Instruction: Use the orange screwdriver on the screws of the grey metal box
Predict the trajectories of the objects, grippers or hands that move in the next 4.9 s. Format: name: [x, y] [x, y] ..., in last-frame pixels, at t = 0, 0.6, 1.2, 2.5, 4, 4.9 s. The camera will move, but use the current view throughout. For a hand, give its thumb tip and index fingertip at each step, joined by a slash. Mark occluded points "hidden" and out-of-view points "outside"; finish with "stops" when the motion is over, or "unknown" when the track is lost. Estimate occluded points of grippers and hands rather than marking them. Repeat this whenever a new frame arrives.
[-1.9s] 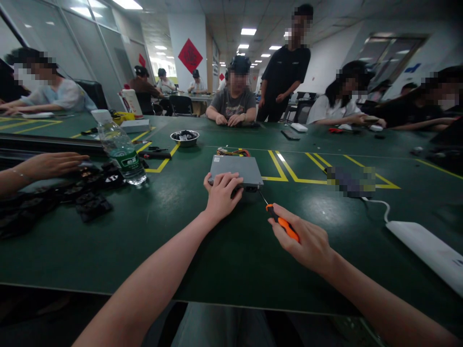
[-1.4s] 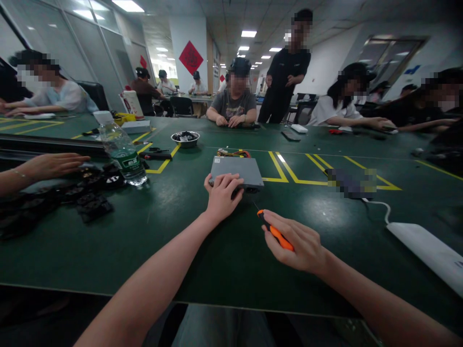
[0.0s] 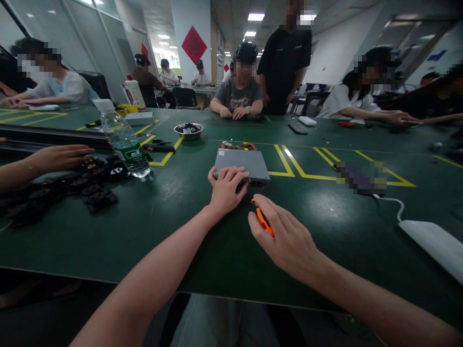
orange and black screwdriver: [260, 214] [267, 210] [266, 212] [269, 215] [300, 205] [295, 204]
right hand: [354, 219]/[345, 213] [357, 217]/[350, 214] [356, 219]/[348, 212] [353, 218]/[345, 215] [390, 216]/[389, 222] [383, 214]/[380, 217]

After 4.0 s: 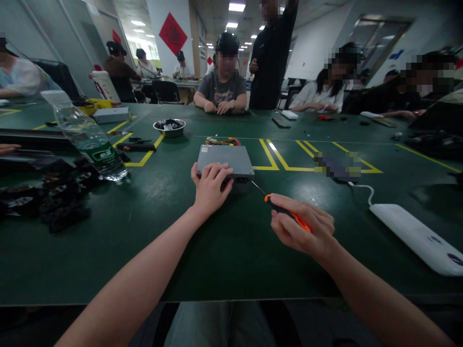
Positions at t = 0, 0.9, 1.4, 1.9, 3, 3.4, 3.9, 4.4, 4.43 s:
orange and black screwdriver: [281, 207] [275, 207] [265, 210] [266, 207] [266, 206] [269, 203] [265, 210] stops
right hand: [372, 210]/[372, 217] [366, 209]/[363, 213] [356, 216]/[347, 211] [361, 213]/[353, 208] [360, 212]/[357, 210] [363, 210]/[356, 207] stops

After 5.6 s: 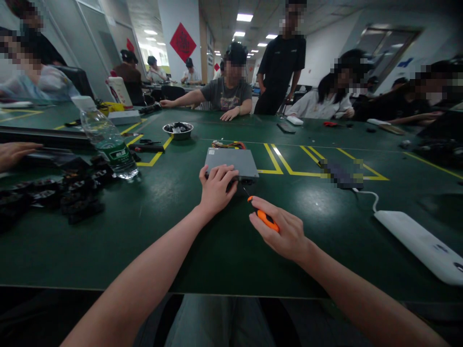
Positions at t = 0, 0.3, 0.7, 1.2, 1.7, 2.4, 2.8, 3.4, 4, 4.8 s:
orange and black screwdriver: [259, 211] [256, 211] [252, 212] [253, 210] [257, 206] [248, 204] [249, 202] [258, 202] [258, 203] [256, 205]
right hand: [351, 219]/[344, 216] [349, 218]/[342, 218] [344, 221]/[332, 217] [344, 221]/[337, 216] [349, 215]/[343, 211] [345, 213]/[336, 208] [343, 213]/[334, 211] [349, 211]/[344, 207] [346, 212]/[340, 209] [344, 214]/[338, 214]

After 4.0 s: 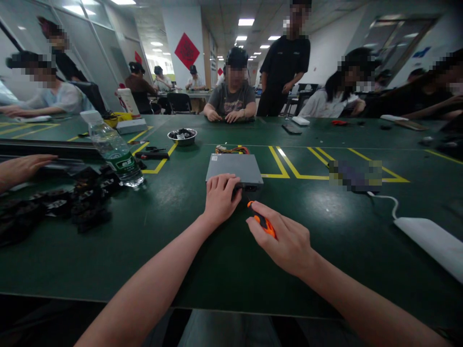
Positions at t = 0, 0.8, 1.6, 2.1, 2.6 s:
orange and black screwdriver: [258, 215] [256, 218] [266, 210] [280, 211] [279, 210]
right hand: [350, 224]/[343, 221] [348, 225]/[341, 226] [364, 221]/[363, 220] [380, 220]/[382, 220] [378, 219]/[379, 219]

